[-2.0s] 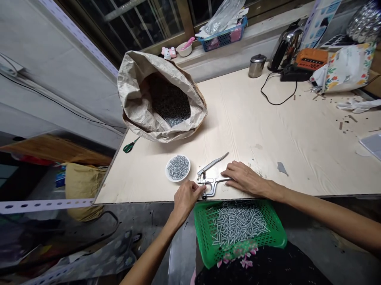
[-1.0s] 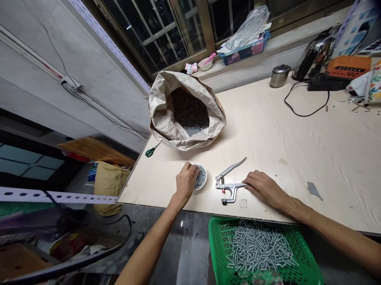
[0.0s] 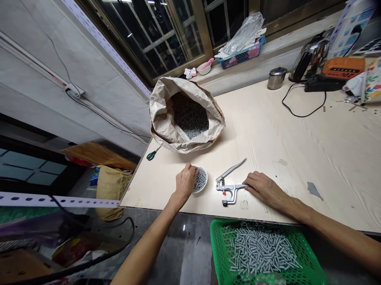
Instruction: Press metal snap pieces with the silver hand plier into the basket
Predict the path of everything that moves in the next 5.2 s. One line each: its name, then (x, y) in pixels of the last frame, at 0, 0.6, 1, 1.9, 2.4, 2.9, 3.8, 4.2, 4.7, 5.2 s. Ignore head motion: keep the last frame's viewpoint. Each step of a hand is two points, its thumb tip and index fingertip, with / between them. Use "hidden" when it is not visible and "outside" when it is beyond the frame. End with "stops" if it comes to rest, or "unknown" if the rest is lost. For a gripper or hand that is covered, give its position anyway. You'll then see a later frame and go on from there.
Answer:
small metal snap piece: hidden (193, 170) (194, 179) (195, 184) (222, 193) (225, 193) (225, 196) (227, 202) (225, 197) (222, 200)
left hand: (197, 170)/(197, 171) (195, 169)/(194, 170) (195, 178)/(194, 177) (196, 184)/(196, 185) (222, 193)/(222, 198) (225, 195)/(224, 200) (227, 197)/(221, 204) (233, 203)/(227, 208) (229, 198)/(225, 202) (225, 199)/(223, 203)
right hand: (245, 185)/(244, 188) (245, 187)/(245, 187) (208, 177)/(199, 176) (206, 172)/(201, 170) (251, 185)/(251, 190) (254, 187)/(253, 194) (253, 187)/(253, 195) (254, 189)/(254, 197) (254, 188)/(254, 196) (254, 192)/(255, 199)

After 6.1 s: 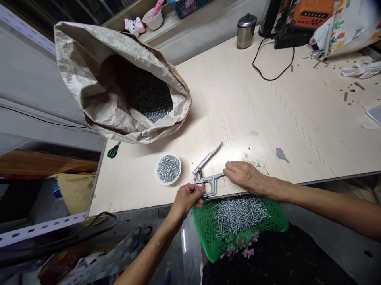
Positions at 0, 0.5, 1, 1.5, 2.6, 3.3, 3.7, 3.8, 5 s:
silver hand plier: (210, 178) (211, 177) (211, 177) (219, 163) (206, 174) (210, 175) (210, 175) (210, 175) (207, 178)
left hand: (207, 189)/(203, 192) (206, 189)/(204, 193) (207, 187)/(205, 185) (222, 166)/(221, 160) (200, 179)/(197, 182) (206, 226)/(198, 212) (203, 224)/(204, 231) (204, 226)/(205, 234) (170, 178)/(173, 177)
right hand: (229, 171)/(230, 178) (229, 177)/(213, 153) (227, 175)/(220, 161) (227, 163)/(226, 160) (230, 171)/(224, 168) (278, 202)/(281, 191) (278, 224)/(286, 232) (281, 224)/(291, 232) (222, 182)/(221, 182)

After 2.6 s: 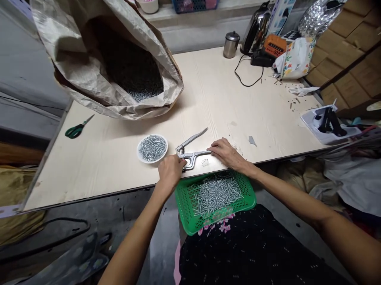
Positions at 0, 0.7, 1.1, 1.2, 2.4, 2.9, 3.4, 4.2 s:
small metal snap piece: hidden hidden hidden hidden hidden hidden (178, 163) (184, 168)
left hand: (184, 160)/(181, 165) (188, 201)/(180, 191) (184, 203)/(184, 212) (185, 204)/(184, 214) (154, 157)/(156, 157) (149, 158)/(152, 162) (181, 162)/(180, 163) (188, 167)/(184, 171)
right hand: (212, 153)/(207, 151) (248, 175)/(250, 167) (247, 193)/(253, 200) (249, 193)/(255, 200) (206, 159)/(204, 162) (206, 155)/(204, 155) (208, 153)/(208, 158) (212, 156)/(211, 164)

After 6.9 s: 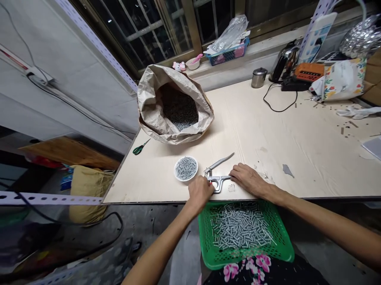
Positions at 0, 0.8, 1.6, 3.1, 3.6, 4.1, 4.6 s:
small metal snap piece: hidden hidden hidden (208, 184) (210, 186) (212, 189) (213, 190)
left hand: (210, 184)/(208, 186) (206, 188)/(207, 192) (190, 163)/(192, 164) (211, 182)/(208, 186) (214, 185)/(211, 188) (218, 191)/(210, 195) (218, 191)/(211, 194)
right hand: (231, 177)/(233, 179) (233, 175)/(232, 177) (232, 175)/(232, 177) (234, 175)/(234, 178) (235, 175)/(235, 179) (233, 179)/(236, 182) (234, 189)/(224, 162)

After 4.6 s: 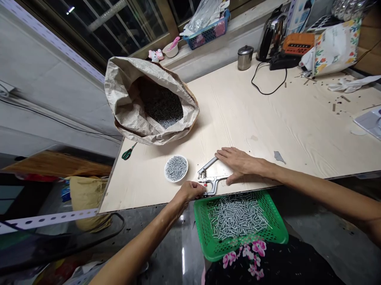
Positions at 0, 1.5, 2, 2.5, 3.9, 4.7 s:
left hand: (210, 189)/(204, 193) (239, 191)/(239, 182) (202, 183)/(200, 190) (195, 189)/(197, 188) (199, 185)/(201, 187) (193, 191)/(198, 190)
right hand: (227, 184)/(214, 157) (225, 155)/(225, 157) stops

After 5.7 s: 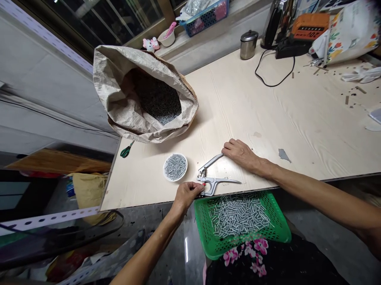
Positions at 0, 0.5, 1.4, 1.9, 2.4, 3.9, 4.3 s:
right hand: (227, 150)/(226, 154) (227, 150)/(227, 154) (225, 178)/(226, 181) (224, 178)/(227, 181) (225, 177)/(226, 181) (224, 186)/(220, 175) (229, 190)/(218, 159)

